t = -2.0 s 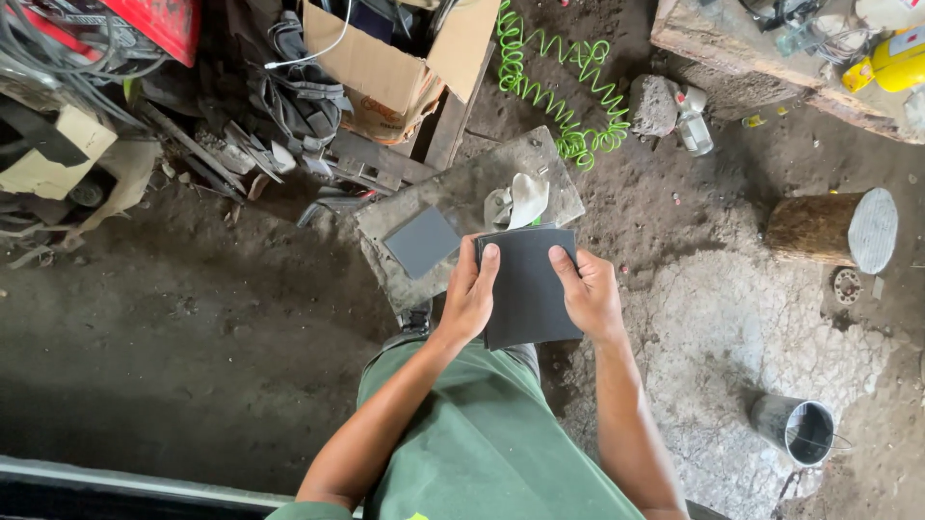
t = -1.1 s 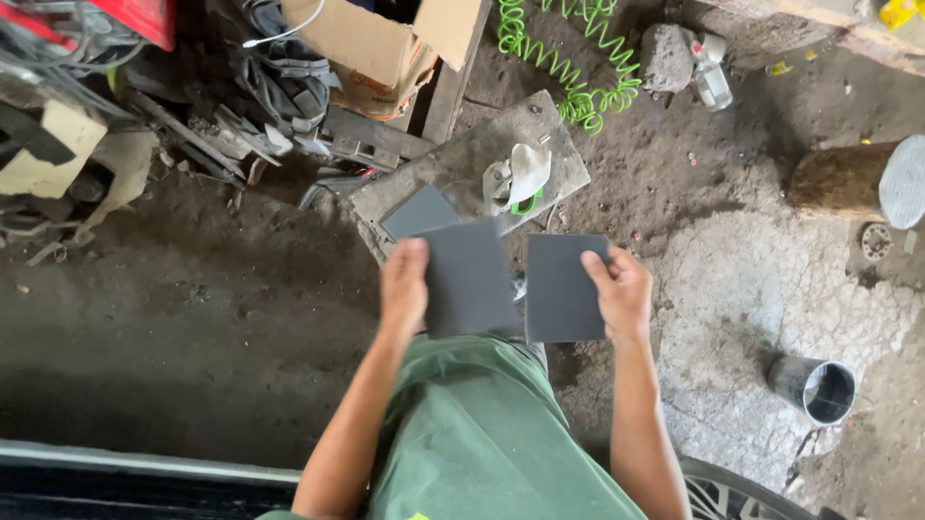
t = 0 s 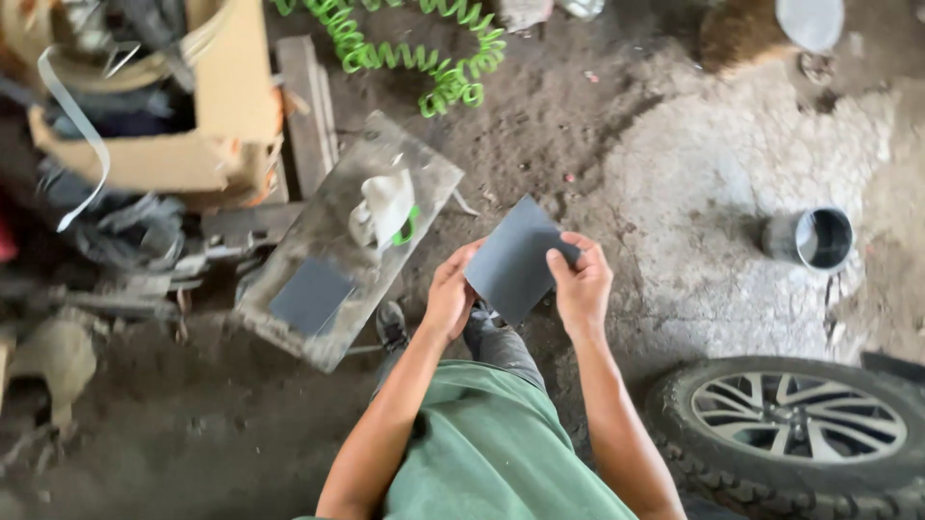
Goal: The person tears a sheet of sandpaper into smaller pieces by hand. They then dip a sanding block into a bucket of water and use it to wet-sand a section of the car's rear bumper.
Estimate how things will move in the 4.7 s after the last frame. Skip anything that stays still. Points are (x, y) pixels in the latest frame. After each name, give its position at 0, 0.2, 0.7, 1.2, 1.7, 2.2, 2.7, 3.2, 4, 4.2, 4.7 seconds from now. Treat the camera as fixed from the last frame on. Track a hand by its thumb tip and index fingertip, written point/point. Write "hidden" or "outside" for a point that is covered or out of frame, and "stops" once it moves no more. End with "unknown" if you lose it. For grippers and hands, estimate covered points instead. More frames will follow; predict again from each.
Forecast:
dark gray sandpaper sheet: (519, 260) (585, 253) (700, 284) (690, 287) (695, 290) (709, 297) (723, 295) (720, 295) (748, 293) (742, 290) (767, 291)
left hand: (471, 252)/(492, 240) (559, 253)/(562, 233) (705, 288)/(707, 231) (695, 266)/(698, 249) (693, 266)/(698, 255) (708, 270)/(709, 263) (739, 257)/(731, 255) (743, 260)/(733, 252) (770, 251)/(756, 247) (777, 247)/(762, 245) (810, 256)/(796, 252)
right hand: (554, 253)/(568, 235) (619, 254)/(634, 241) (670, 298)/(695, 263) (677, 281)/(693, 264) (683, 280)/(701, 267) (696, 287)/(719, 272) (710, 284)/(734, 268) (759, 295)/(748, 284) (782, 301)/(765, 283) (742, 295)/(722, 286) (746, 313)/(724, 317)

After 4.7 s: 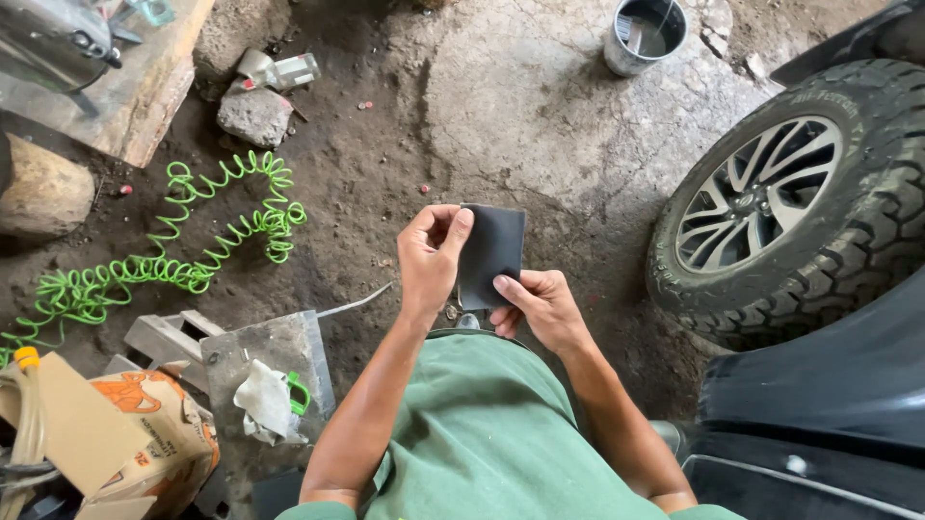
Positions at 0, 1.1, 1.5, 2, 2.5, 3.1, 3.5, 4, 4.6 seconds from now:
dark gray sandpaper sheet: (488, 257) (557, 107) (607, 6) outside outside (634, 13) (632, 29) (652, 15) (663, 26)
brown wooden sanding block: (634, 38) (634, 38) (634, 38) (634, 38) (634, 38) (634, 38) (649, 53) (655, 16) (663, 28)
left hand: (471, 216)/(469, 215) (590, 75)/(586, 73) outside outside outside (628, 13)/(623, 14) (630, 28)/(626, 26) (643, 22)/(647, 21) (623, 53)/(620, 56)
right hand: (502, 279)/(494, 296) (579, 103)/(568, 122) (634, 9)/(618, 26) outside outside (624, 33)/(642, 25) (639, 51)/(651, 59) (650, 13)/(656, 20) (672, 19)/(658, 29)

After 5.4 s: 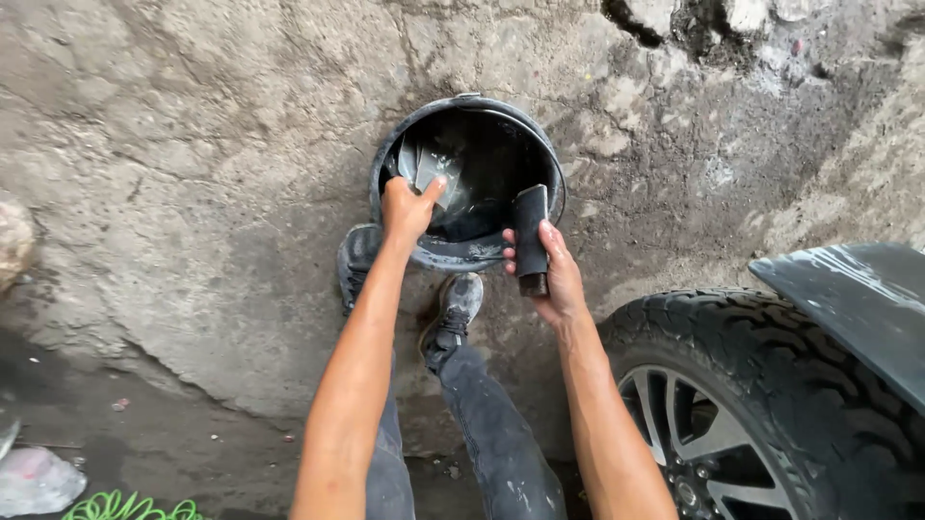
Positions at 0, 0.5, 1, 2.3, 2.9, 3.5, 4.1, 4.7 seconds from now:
dark gray sandpaper sheet: (530, 230) (506, 227) (506, 238) outside hidden outside hidden hidden
brown wooden sanding block: (533, 243) (511, 237) (508, 248) outside hidden hidden hidden hidden
bunch of worn sandpaper scraps: (431, 173) (449, 201) (453, 216) hidden hidden hidden hidden hidden
left hand: (446, 182)/(424, 196) (460, 246)/(448, 222) (455, 235)/(455, 225) outside unknown
right hand: (548, 223)/(530, 217) (520, 226)/(513, 206) (521, 233)/(511, 217) outside unknown

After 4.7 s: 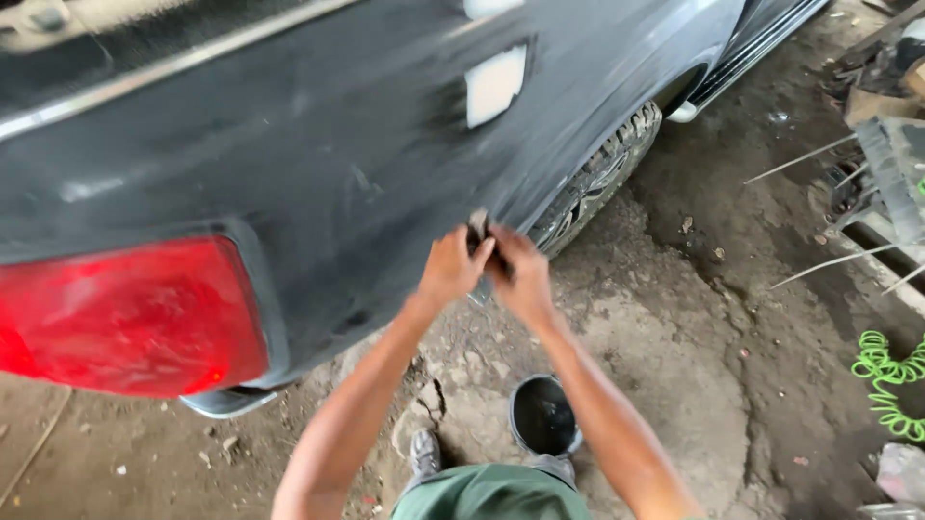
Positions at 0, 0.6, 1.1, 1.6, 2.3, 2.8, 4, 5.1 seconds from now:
dark gray sandpaper sheet: (483, 246) (467, 115) (497, 75) (538, 273) (568, 415) (616, 438) (921, 198) hidden
brown wooden sanding block: (486, 243) (474, 112) (502, 76) (541, 276) (569, 421) (616, 447) (924, 204) outside
left hand: (492, 242)/(469, 239) (410, 122)/(435, 77) (400, 120)/(423, 72) (458, 214)/(457, 187) (504, 438)/(498, 424) (528, 416)/(526, 422) outside/(908, 182) outside
right hand: (491, 256)/(492, 224) (479, 90)/(508, 64) (487, 83)/(518, 50) unknown

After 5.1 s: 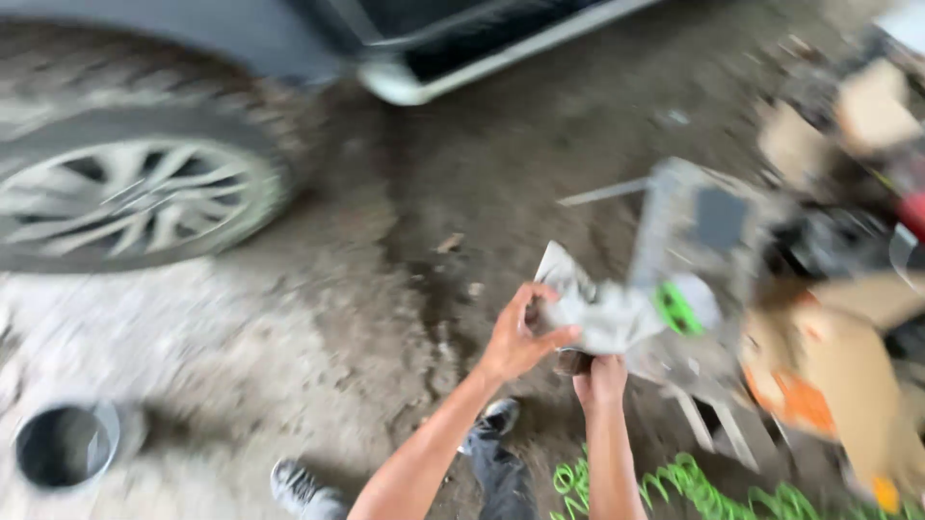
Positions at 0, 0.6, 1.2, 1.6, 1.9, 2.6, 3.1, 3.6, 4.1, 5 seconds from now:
dark gray sandpaper sheet: hidden (102, 466) (46, 447) (57, 465) (78, 471) outside outside outside outside outside
brown wooden sanding block: (574, 361) (113, 475) (54, 450) (61, 467) (84, 474) outside outside outside outside outside
white rag: (596, 306) outside (97, 481) (136, 470) (77, 482) outside outside outside outside outside
left hand: (570, 330)/(546, 289) outside (113, 475)/(88, 490) (143, 473)/(143, 479) (62, 479)/(86, 484) outside outside outside outside unknown
right hand: (593, 331)/(592, 324) (96, 446)/(105, 443) (33, 443)/(52, 436) (44, 465)/(65, 456) (67, 474)/(84, 461) outside outside outside outside outside

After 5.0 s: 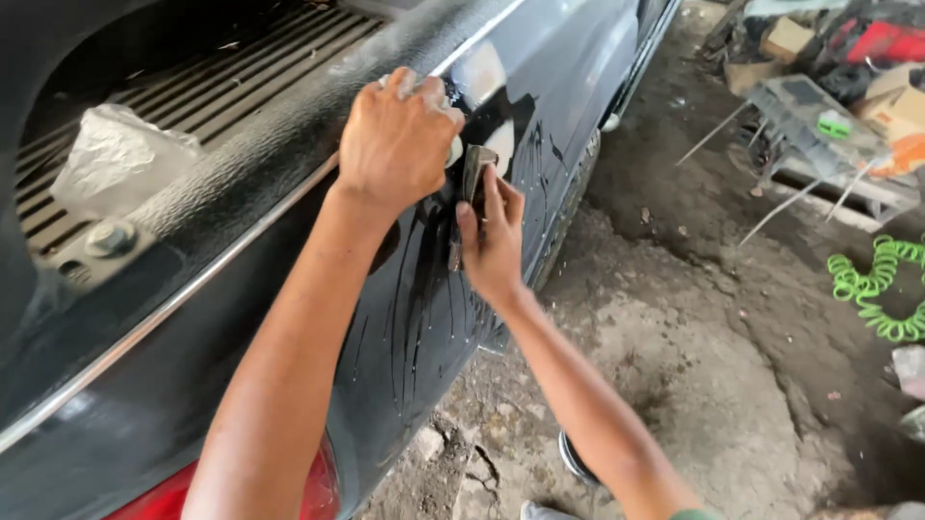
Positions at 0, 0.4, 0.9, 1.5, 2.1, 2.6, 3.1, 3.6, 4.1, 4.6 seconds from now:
dark gray sandpaper sheet: (468, 202) (485, 168) (503, 142) (498, 146) (495, 135) (520, 136) (482, 180) (510, 119) (481, 158) (483, 150)
brown wooden sanding block: (471, 207) (489, 171) (506, 146) (501, 149) (498, 139) (523, 140) (482, 189) (512, 123) (486, 160) (486, 153)
white rag: (431, 118) (452, 83) (386, 134) (398, 134) (415, 136) (423, 140) (428, 125) (420, 116) stops
left hand: (430, 141)/(441, 129) (453, 100)/(451, 97) (398, 148)/(397, 129) (395, 156)/(405, 132) (402, 165)/(399, 138) (410, 165)/(415, 142) (422, 143)/(428, 117) (414, 126)/(422, 110) stops
right hand: (481, 176)/(508, 142) (476, 190)/(501, 148) (494, 150)/(520, 117) (491, 146)/(517, 114) (483, 167)/(509, 131) (517, 127)/(544, 107) (481, 183)/(507, 145) (499, 136)/(526, 108) (477, 168)/(503, 131) (487, 152)/(508, 121)

